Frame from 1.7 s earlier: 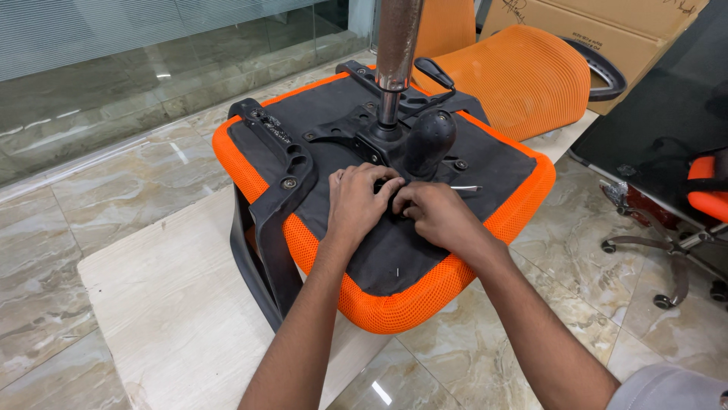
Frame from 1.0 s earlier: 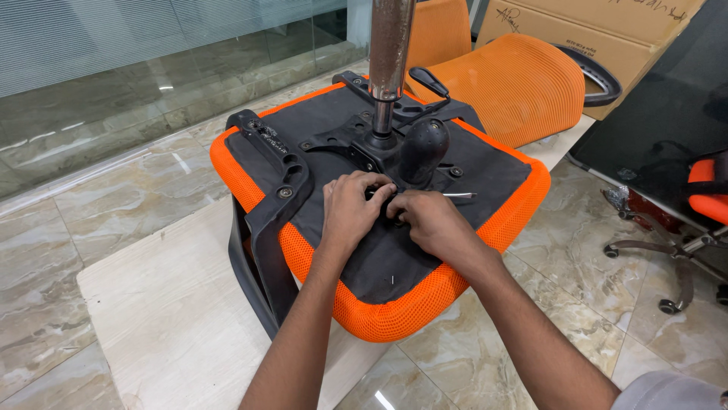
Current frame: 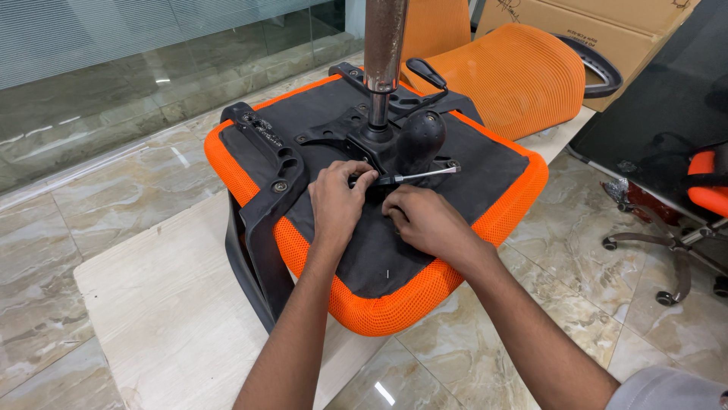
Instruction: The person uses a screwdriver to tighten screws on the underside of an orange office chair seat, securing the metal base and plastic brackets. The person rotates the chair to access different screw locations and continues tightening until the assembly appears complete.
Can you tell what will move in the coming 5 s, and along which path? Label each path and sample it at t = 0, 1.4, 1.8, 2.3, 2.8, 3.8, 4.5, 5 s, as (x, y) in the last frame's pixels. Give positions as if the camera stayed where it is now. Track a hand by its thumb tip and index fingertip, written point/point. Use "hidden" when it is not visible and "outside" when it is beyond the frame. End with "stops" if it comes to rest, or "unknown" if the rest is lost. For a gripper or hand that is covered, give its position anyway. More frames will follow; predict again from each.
black-handled screwdriver: (396, 179) (404, 199) (385, 151) (597, 171) (574, 135) (533, 149) (552, 53) (500, 111)
left hand: (373, 172)/(369, 170) (390, 205)/(387, 190) (381, 177)/(372, 176) (627, 179)/(608, 179) (597, 130)/(581, 132) (545, 153)/(533, 159) (565, 80)/(535, 74) (489, 103)/(496, 106)
right hand: (391, 212)/(385, 209) (399, 230)/(383, 214) (430, 203)/(425, 172) (588, 172)/(583, 160) (558, 143)/(550, 137) (512, 152)/(506, 149) (557, 50)/(531, 49) (546, 117)/(523, 97)

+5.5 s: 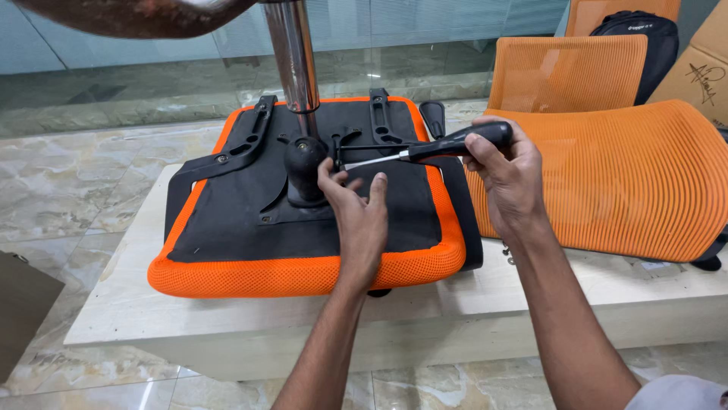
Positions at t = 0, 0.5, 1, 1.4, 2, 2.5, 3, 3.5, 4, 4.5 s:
black-handled screwdriver: (427, 149) (418, 131) (406, 123) (402, 105) (389, 114) (396, 112) (389, 107) (385, 108) (374, 117) (360, 112)
left hand: (382, 177)/(338, 160) (395, 178)/(399, 188) (383, 178)/(393, 167) (360, 181)/(361, 181) (371, 186)/(378, 183) (364, 189)/(365, 185) (323, 183)/(339, 180) (325, 182)/(338, 175) (333, 188)/(349, 168) (347, 193)/(356, 193)
right hand: (475, 139)/(479, 126) (440, 99)/(438, 96) (382, 125)/(392, 111) (387, 101)/(393, 88) (363, 120)/(371, 113) (368, 126)/(375, 117) (366, 127)/(372, 120) (365, 123)/(378, 116) (378, 112)/(364, 122) (339, 119)/(338, 125)

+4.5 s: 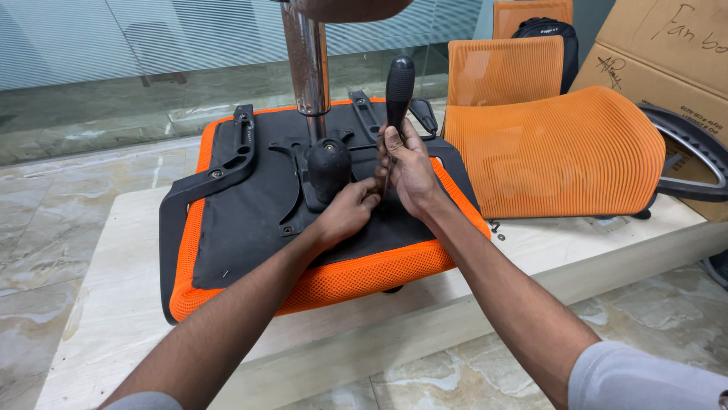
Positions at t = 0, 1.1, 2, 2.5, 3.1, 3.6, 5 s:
black-handled screwdriver: (395, 120) (387, 114) (374, 121) (381, 115) (382, 117) (371, 128) (365, 124)
right hand: (388, 127)/(383, 133) (388, 108)/(379, 133) (340, 99)/(364, 124) (362, 92)/(374, 101) (366, 96)/(368, 95) (377, 101)/(353, 111) (369, 131)/(359, 127)

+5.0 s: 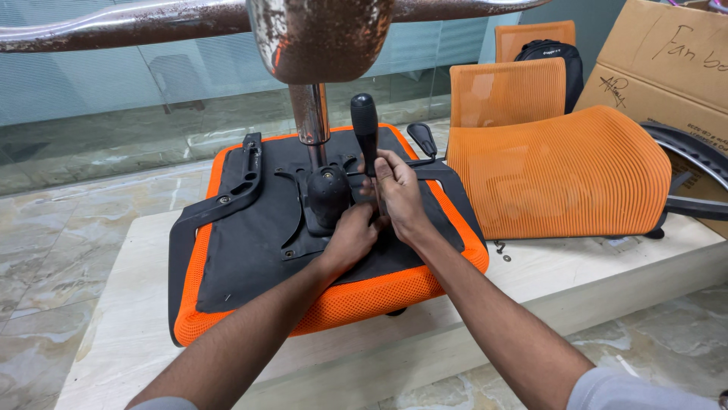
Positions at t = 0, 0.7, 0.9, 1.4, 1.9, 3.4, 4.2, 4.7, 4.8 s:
black-handled screwdriver: (369, 154) (370, 157) (378, 155) (381, 153) (386, 150) (379, 151) (390, 149) (383, 149) (384, 150)
right hand: (372, 160)/(363, 156) (371, 164)/(368, 160) (382, 158)/(370, 159) (385, 161)/(374, 157) (392, 157)/(374, 158) (383, 161)/(378, 158) (388, 156)/(383, 159) (378, 163)/(382, 156) (380, 161)/(378, 157)

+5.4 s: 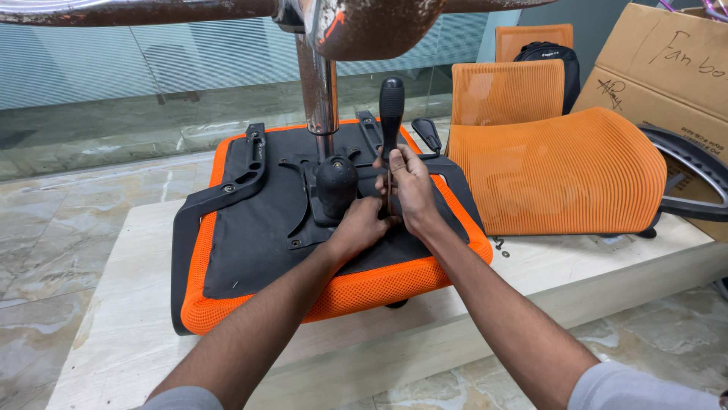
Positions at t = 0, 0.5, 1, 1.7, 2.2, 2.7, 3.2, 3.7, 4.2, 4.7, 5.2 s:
black-handled screwdriver: (390, 142) (376, 142) (382, 140) (387, 141) (382, 145) (381, 145) (380, 142) (377, 142) (379, 140) (383, 142) (375, 142)
left hand: (397, 221)/(390, 217) (395, 222)/(386, 212) (398, 220)/(387, 210) (389, 208)/(391, 207) (385, 208)/(387, 210) (389, 211)/(383, 210) stops
right hand: (390, 151)/(382, 151) (376, 158)/(378, 149) (380, 153)/(378, 148) (396, 145)/(376, 151) (391, 147)/(372, 159) (388, 151)/(371, 158) (382, 155)/(376, 153) (374, 159)/(376, 151) (378, 155)/(376, 147) (384, 153)/(379, 146) (375, 158)/(374, 151)

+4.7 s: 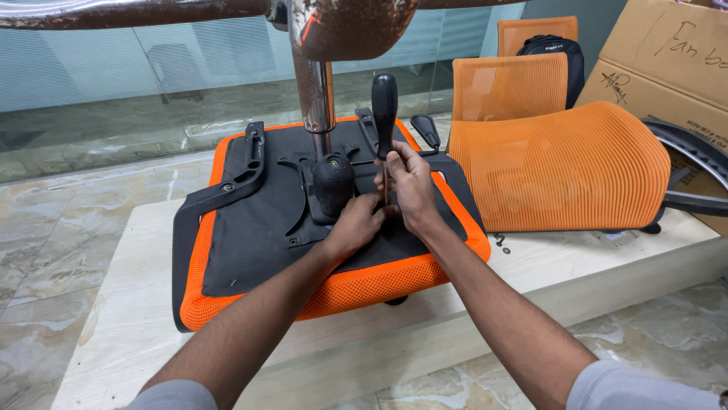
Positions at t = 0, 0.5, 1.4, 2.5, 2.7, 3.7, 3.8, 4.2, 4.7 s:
right hand: (386, 150)/(380, 144) (377, 155)/(376, 149) (372, 161)/(382, 148) (388, 146)/(377, 147) (385, 149)/(388, 140) (374, 153)/(374, 149) (371, 154)/(370, 147) (390, 145)/(379, 156) (382, 151)/(379, 149)

